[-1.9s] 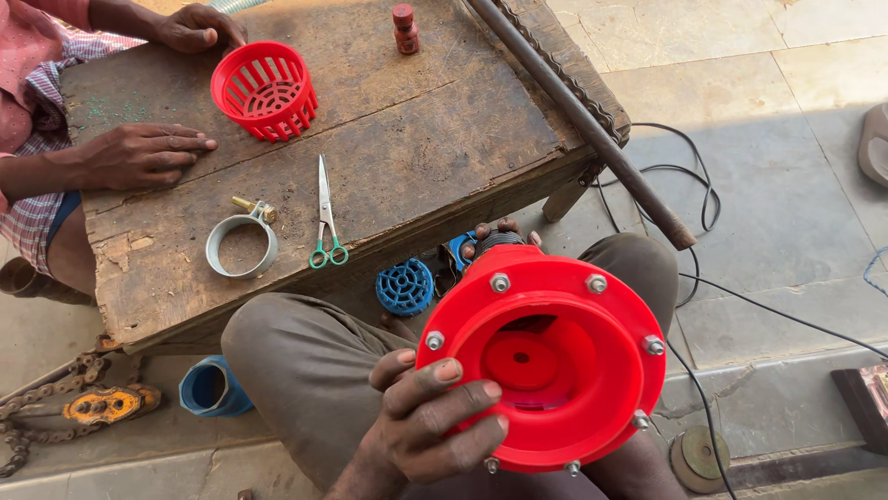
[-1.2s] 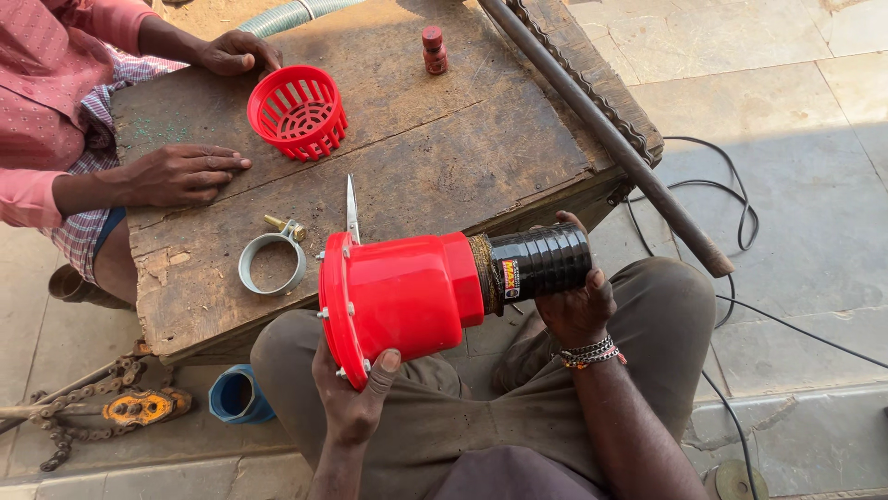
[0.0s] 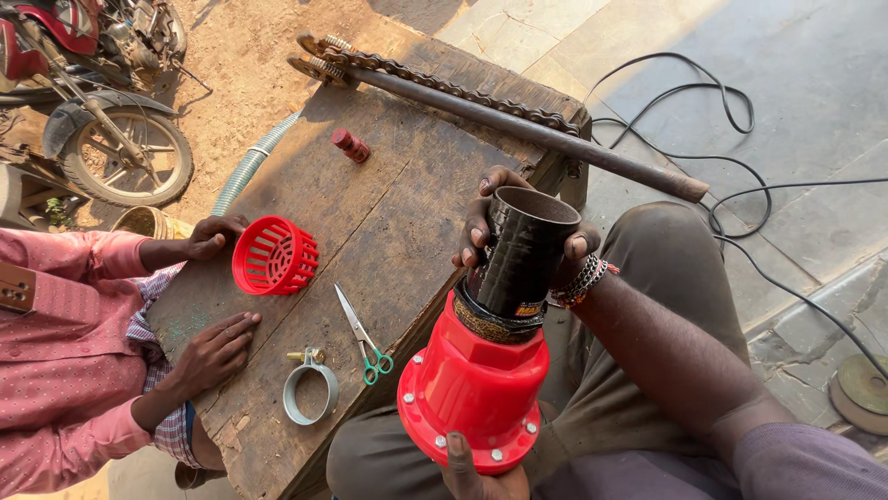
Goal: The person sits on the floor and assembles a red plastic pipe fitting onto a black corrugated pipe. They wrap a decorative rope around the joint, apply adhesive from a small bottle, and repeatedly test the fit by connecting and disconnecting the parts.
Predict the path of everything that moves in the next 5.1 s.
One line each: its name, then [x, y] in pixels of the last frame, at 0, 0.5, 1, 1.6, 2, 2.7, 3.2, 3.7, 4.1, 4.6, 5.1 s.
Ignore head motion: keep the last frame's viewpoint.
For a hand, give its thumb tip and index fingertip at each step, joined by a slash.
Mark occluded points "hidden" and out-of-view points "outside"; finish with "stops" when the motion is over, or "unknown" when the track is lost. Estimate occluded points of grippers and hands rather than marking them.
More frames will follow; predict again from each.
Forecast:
red plastic pipe fitting: [475, 389] [446, 400] [438, 381] [398, 348] [390, 284] [381, 257] [379, 264] [374, 278] [383, 287] [382, 277] [364, 251]
black corrugated pipe: [522, 257] [483, 268] [496, 260] [508, 267] [498, 311] [466, 311] [479, 297] [479, 276] [488, 272] [486, 271] [463, 266]
golden decorative rope: [491, 324] [466, 329] [472, 313] [468, 301] [456, 303] [424, 296] [429, 289] [428, 283] [438, 282] [439, 277] [417, 266]
left hand: [474, 422]/[432, 423] [476, 424]/[436, 427] [475, 432]/[436, 435] [399, 403]/[379, 389] [355, 304]/[355, 287] [343, 232]/[338, 254] [331, 248]/[333, 271] [325, 267]/[321, 270] [331, 278]/[337, 288] [337, 274]/[325, 271] [326, 276]/[306, 261]
right hand: [579, 248]/[487, 185] [517, 235]/[459, 201] [506, 238]/[486, 201] [533, 272]/[501, 226] [502, 331]/[496, 287] [454, 320]/[452, 312] [465, 311]/[459, 277] [487, 277]/[481, 263] [495, 291]/[500, 244] [490, 288]/[502, 254] [470, 288]/[473, 249]

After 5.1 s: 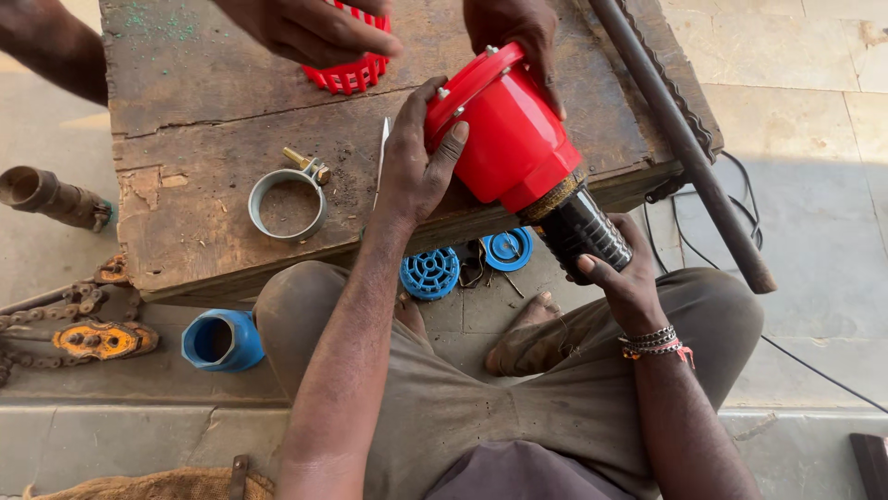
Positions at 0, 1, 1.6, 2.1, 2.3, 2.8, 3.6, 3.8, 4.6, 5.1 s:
black corrugated pipe: [580, 233] [515, 236] [519, 243] [522, 250] [525, 253] [527, 256] [538, 254] [528, 258] [510, 264] [488, 291]
golden decorative rope: [554, 197] [509, 200] [515, 201] [517, 203] [525, 207] [518, 212] [540, 207] [529, 217] [502, 229] [473, 251]
left hand: [467, 123]/[445, 85] [574, 257]/[491, 224] [554, 270]/[509, 219] [542, 279]/[527, 224] [539, 282]/[535, 235] [533, 282]/[540, 236] [542, 283]/[546, 243] [508, 280]/[545, 250] [486, 308]/[513, 271] [525, 310]/[470, 265]
right hand: [584, 260]/[591, 224] [535, 238]/[502, 237] [526, 235]/[502, 229] [516, 239]/[507, 237] [511, 243]/[509, 237] [510, 252]/[526, 238] [530, 253]/[529, 238] [509, 266]/[553, 239] [493, 286]/[523, 253] [514, 282]/[468, 274]

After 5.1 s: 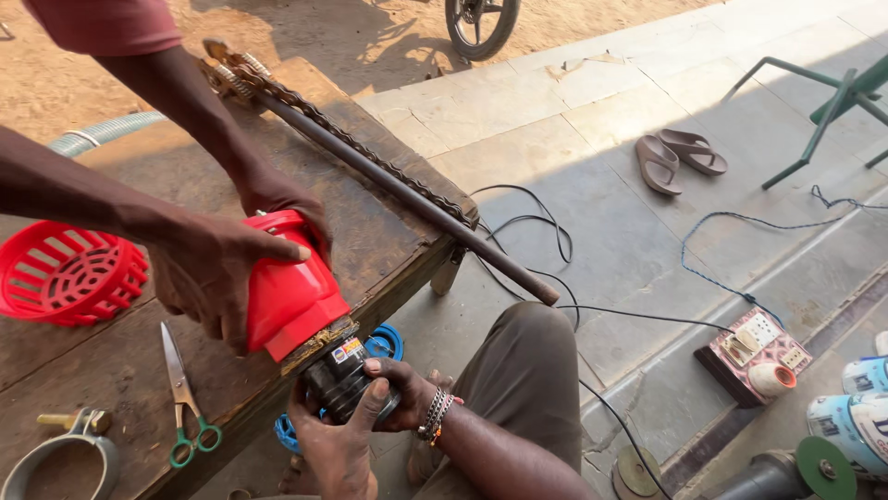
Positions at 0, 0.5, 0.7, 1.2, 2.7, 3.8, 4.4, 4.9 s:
black corrugated pipe: [347, 378] [359, 352] [369, 343] [384, 328] [355, 414] [344, 452] [367, 466] [368, 471]
golden decorative rope: [319, 346] [335, 315] [344, 304] [366, 303] [365, 412] [353, 455] [354, 488] [387, 422]
left hand: [382, 382]/[322, 360] [340, 376]/[361, 330] [385, 353]/[342, 325] [386, 362]/[410, 327] [406, 453]/[368, 391] [360, 497]/[333, 398] outside/[359, 408] outside/[356, 414]
right hand: [367, 359]/[328, 367] [345, 365]/[367, 322] [386, 320]/[357, 321] [367, 362]/[391, 303] [385, 450]/[392, 390] [394, 405]/[390, 393] [395, 397]/[367, 379] [422, 374]/[432, 369]

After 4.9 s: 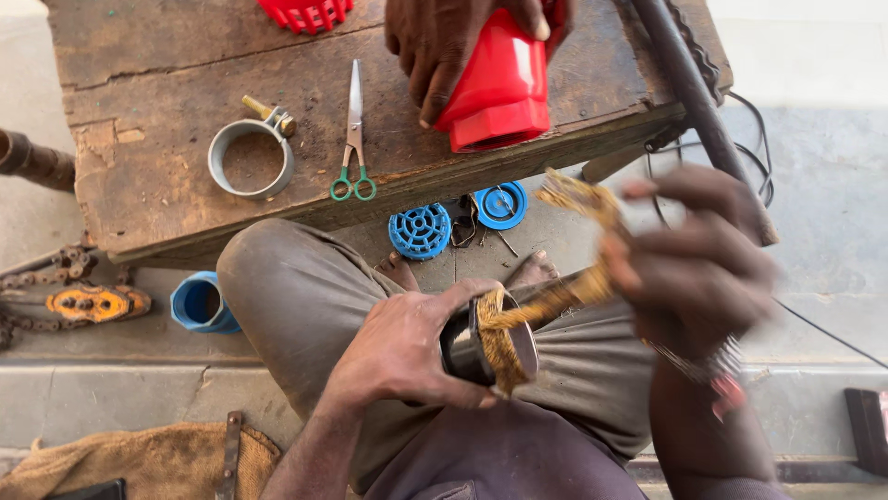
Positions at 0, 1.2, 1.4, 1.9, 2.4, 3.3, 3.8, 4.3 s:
black corrugated pipe: [486, 340] [383, 256] [372, 253] [412, 287] [471, 309] [462, 236] [465, 240] [516, 235]
golden decorative rope: [548, 303] [530, 256] [522, 256] [496, 299] [446, 301] [435, 278] [452, 282] [523, 274]
left hand: [488, 404]/[489, 284] [429, 309]/[347, 203] [426, 305]/[329, 201] [438, 292]/[377, 219] [453, 312]/[493, 227] [489, 274]/[431, 169] [497, 267]/[421, 188] [501, 313]/[439, 232]
right hand: [611, 271]/[628, 270] [706, 283]/[708, 276] [707, 308]/[709, 300] [606, 369]/[598, 279] [499, 288]/[523, 216] [513, 300]/[510, 281] [510, 310]/[510, 293] [581, 253]/[579, 245]

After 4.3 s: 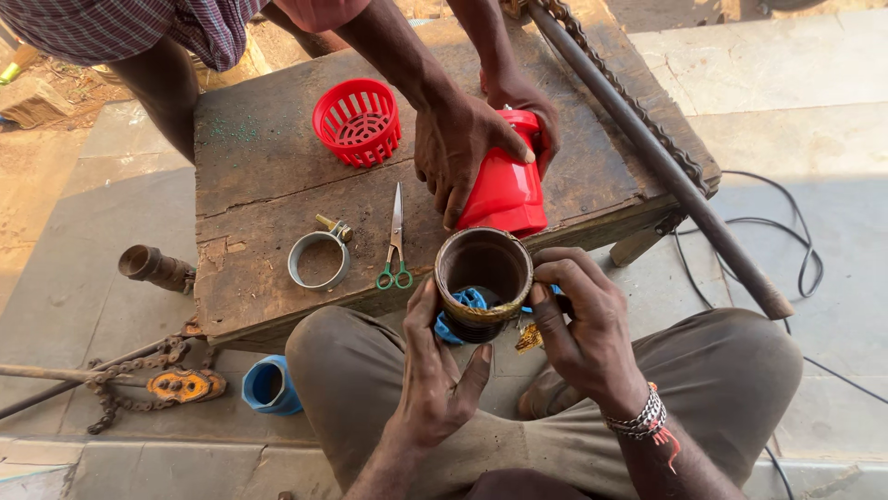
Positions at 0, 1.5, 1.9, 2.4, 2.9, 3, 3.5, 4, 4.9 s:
black corrugated pipe: [483, 283] [462, 359] [483, 385] [469, 388] [458, 404] [447, 404] [403, 392] [376, 385] [386, 370]
golden decorative rope: [493, 312] [495, 323] [521, 356] [485, 405] [464, 398] [449, 389] [380, 347] [356, 343] [371, 321]
green-handled scissors: [395, 240] [395, 240] [395, 240] [395, 240] [395, 240] [395, 240] [395, 240] [393, 226] [475, 356]
left hand: [488, 351]/[426, 288] [496, 379]/[440, 309] [494, 388]/[452, 326] [484, 428]/[447, 330] [458, 412]/[446, 335] [442, 400]/[436, 336] [365, 356]/[386, 329] [329, 358]/[367, 325] [337, 331]/[381, 307]
right hand: [529, 289]/[528, 284] [523, 351]/[525, 342] [533, 363]/[525, 352] [499, 347]/[490, 340] [472, 337]/[463, 338] [469, 335]/[461, 328] [452, 294]/[452, 283] [401, 271]/[394, 260] [494, 406]/[483, 399]

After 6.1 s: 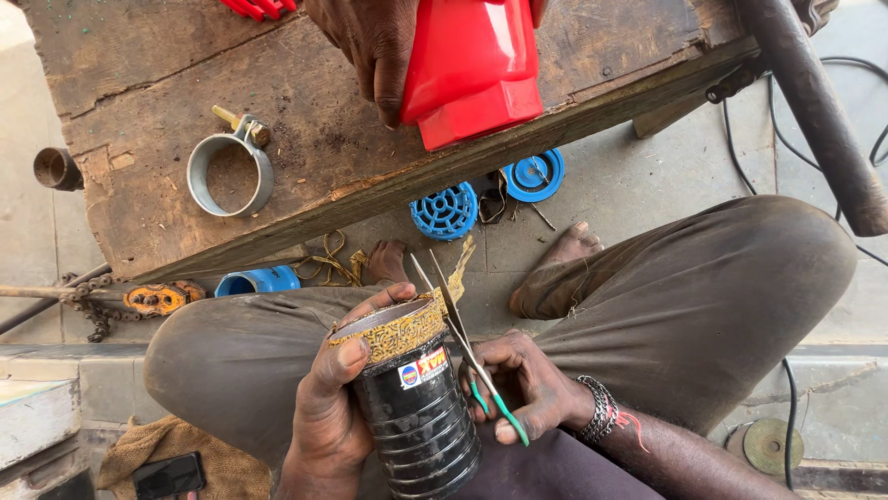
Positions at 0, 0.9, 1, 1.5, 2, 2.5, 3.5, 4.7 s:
black corrugated pipe: [412, 403] [431, 406] [429, 406] [430, 411] [433, 413] [393, 419] [306, 476] outside
golden decorative rope: [397, 333] [427, 342] [425, 341] [428, 341] [433, 343] [404, 416] [302, 399] [299, 446]
green-handled scissors: [466, 350] [497, 344] [498, 344] [502, 346] [508, 345] [501, 352] [182, 142] [182, 142]
left hand: [355, 348]/[408, 291] [382, 349]/[447, 286] [381, 350]/[449, 285] [380, 348]/[453, 285] [385, 348]/[459, 285] [385, 452]/[397, 299] outside/[95, 419] outside
right hand: [503, 435]/[482, 403] [530, 431]/[504, 391] [534, 431]/[510, 390] [532, 435]/[504, 389] [525, 431]/[517, 387] [499, 393]/[502, 350] [405, 422]/[345, 323] [556, 493]/[426, 334]

